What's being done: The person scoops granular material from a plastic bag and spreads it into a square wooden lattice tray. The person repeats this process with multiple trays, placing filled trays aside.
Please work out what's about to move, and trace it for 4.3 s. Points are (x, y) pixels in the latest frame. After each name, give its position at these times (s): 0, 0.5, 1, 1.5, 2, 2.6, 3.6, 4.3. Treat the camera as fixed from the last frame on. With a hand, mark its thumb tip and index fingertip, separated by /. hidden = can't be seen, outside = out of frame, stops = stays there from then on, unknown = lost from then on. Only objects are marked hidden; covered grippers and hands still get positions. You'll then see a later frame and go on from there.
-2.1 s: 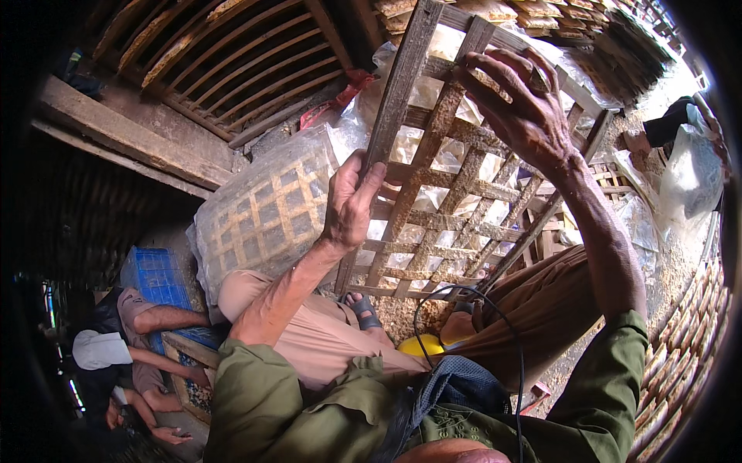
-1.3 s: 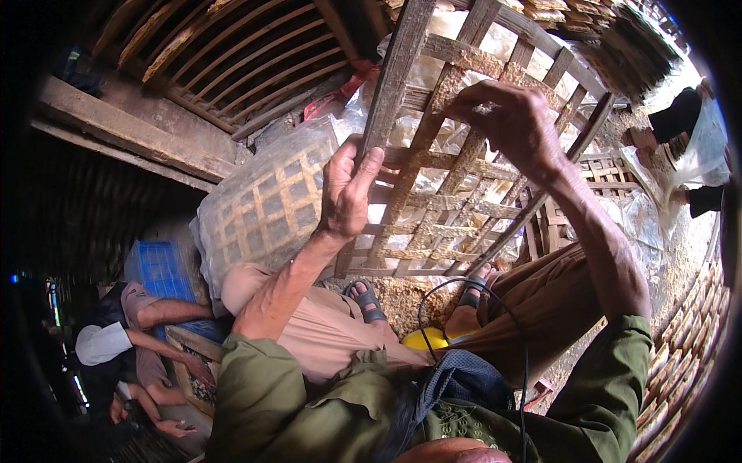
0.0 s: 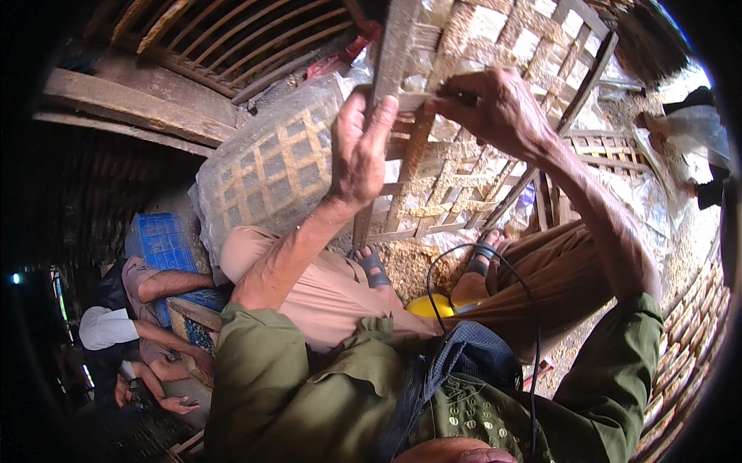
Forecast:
woven bamboo lattice tray: (478, 110) (420, 91) (428, 100) (432, 96) (447, 99) (415, 39) (424, 50) (430, 84)
left hand: (388, 98)/(399, 100) (287, 63)/(303, 60) (345, 84)/(350, 78) (339, 74)/(357, 82) (320, 67)/(341, 92) (308, 57)/(334, 69) (303, 63)/(327, 82) (333, 74)/(351, 95)
right hand: (433, 101)/(439, 93) (524, 42)/(541, 22) (555, 29)/(543, 47) (565, 27)/(552, 41) (552, 34)/(569, 12) (540, 42)/(525, 62) (526, 36)/(537, 41) (488, 71)/(490, 73)

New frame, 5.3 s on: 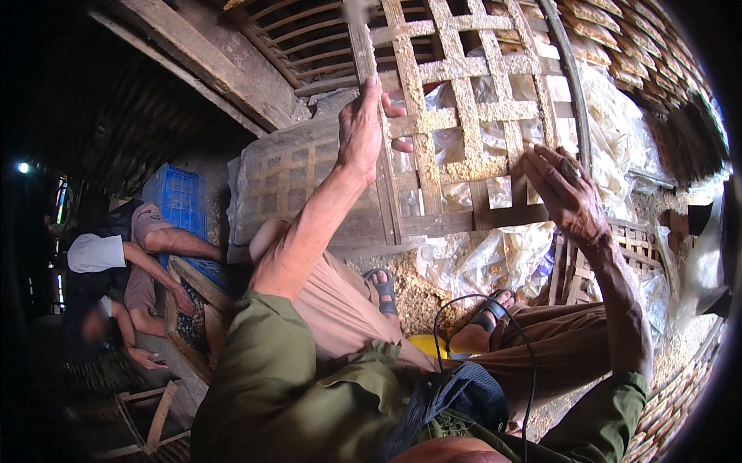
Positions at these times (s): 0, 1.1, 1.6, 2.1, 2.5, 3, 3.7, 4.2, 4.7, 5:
woven bamboo lattice tray: (466, 98) (541, 133) (535, 140) (549, 151) (537, 157) (526, 158) (522, 167) (496, 159) (534, 115) (514, 65)
left hand: (373, 80)/(391, 103) (449, 132)/(455, 159) (446, 131)/(450, 160) (456, 141)/(463, 171) (452, 142)/(466, 165) (444, 135)/(466, 155) (454, 144)/(470, 167) (413, 115)/(432, 129) (428, 111)/(434, 122) (388, 83)/(395, 104)
right hand: (543, 193)/(530, 167) (503, 168)/(487, 114) (492, 195)/(477, 160) (498, 147)/(502, 104) (474, 180)/(468, 155) (459, 203)/(459, 173) (473, 178)/(477, 168) (574, 120)/(599, 104) (619, 115)/(609, 123) (600, 140)/(589, 134)

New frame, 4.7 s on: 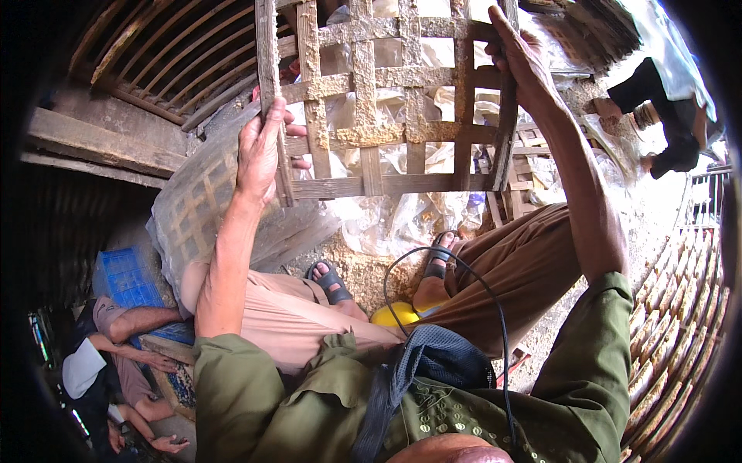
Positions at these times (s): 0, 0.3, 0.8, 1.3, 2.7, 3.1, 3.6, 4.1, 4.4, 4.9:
woven bamboo lattice tray: (385, 52) (340, 13) (311, 3) (304, 2) (323, 53) (400, 81) (399, 83) (359, 64) stops
left hand: (271, 99)/(286, 106) (219, 94)/(239, 108) (198, 102)/(222, 112) (194, 100)/(217, 111) (226, 112)/(258, 116) (276, 130)/(293, 137) (275, 116)/(291, 125) (230, 110)/(258, 124) (230, 105)/(260, 122) (233, 107)/(263, 110)
right hand: (488, 16)/(482, 29) (470, 48)/(460, 47) (450, 67)/(454, 55) (450, 65)/(451, 59) (483, 25)/(491, 21) (484, 31)/(485, 11) (527, 12)/(529, 21) (507, 13)/(493, 26) (517, 7)/(503, 29) (507, 16)/(474, 33)

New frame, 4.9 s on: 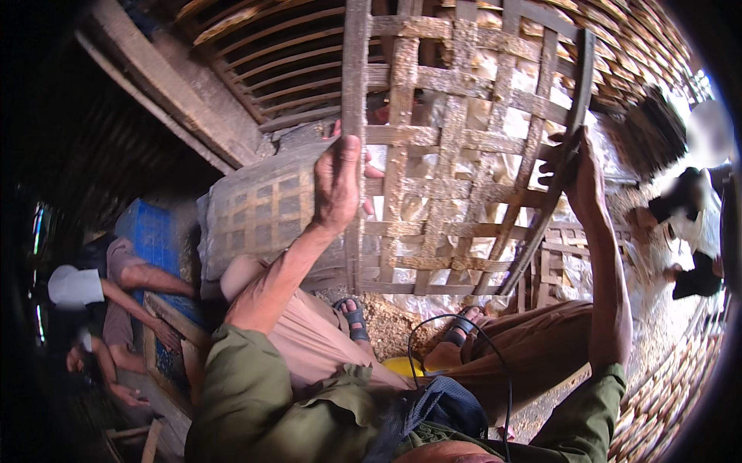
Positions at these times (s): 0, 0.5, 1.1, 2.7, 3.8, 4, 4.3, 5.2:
woven bamboo lattice tray: (458, 145) (448, 140) (440, 185) (456, 218) (476, 132) (460, 136) (317, 192) (294, 217)
left hand: (349, 139)/(367, 151) (355, 125)/(362, 131) (379, 151)/(380, 159) (407, 181)/(406, 197) (287, 113)/(286, 102) (325, 131)/(322, 112) (364, 215)/(362, 188) (330, 213)/(328, 200)
right hand: (579, 128)/(550, 137) (564, 127)/(555, 161) (491, 170)/(496, 141) (451, 203)/(432, 162) (573, 124)/(569, 127) (554, 118)/(554, 123) (402, 86)/(413, 85) (446, 173)/(463, 160)

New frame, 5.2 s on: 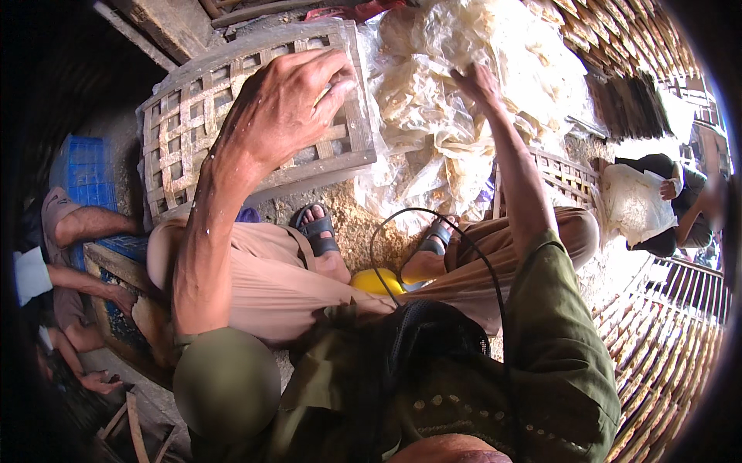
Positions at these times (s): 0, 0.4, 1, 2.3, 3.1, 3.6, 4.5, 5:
clear plastic sheet: (458, 116) (458, 128) (475, 123) (574, 130) (548, 124) (572, 133) (547, 101) (551, 96)
left hand: (338, 86)/(337, 70) (412, 83)/(406, 73) (428, 114)/(425, 97) (559, 91)/(554, 86) (517, 64)/(514, 57) (546, 71)/(540, 63) (578, 54)/(578, 56) (561, 41)/(559, 43)
right hand: (432, 73)/(448, 64) (486, 131)/(486, 132) (499, 65)/(498, 60) (613, 75)/(599, 74) (552, 79)/(571, 48) (577, 59)/(559, 56) (572, 68)/(563, 62) (560, 75)/(567, 55)

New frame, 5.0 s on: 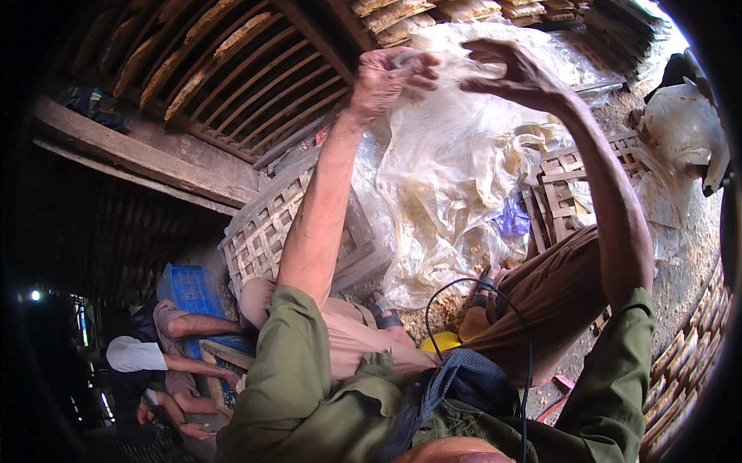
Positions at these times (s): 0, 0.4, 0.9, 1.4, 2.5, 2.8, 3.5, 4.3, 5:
clear plastic sheet: (435, 127) (475, 113) (489, 106) (504, 95) (470, 87) (406, 102) (270, 220) (304, 226) (333, 220)
left hand: (428, 59)/(438, 59) (447, 108)/(443, 107) (430, 124)/(429, 122) (425, 144)/(420, 148) (344, 89)/(337, 91) (292, 108)/(289, 111) (182, 229)/(181, 226) (255, 227)/(253, 214) (347, 246)/(353, 219)
right hand: (474, 83)/(478, 53) (491, 39)/(481, 41) (530, 11)/(517, 12) outside/(548, 8) (584, 32)/(580, 31) (554, 23)/(548, 17) (318, 112)/(318, 116) (351, 168)/(356, 151) (597, 271)/(604, 271)

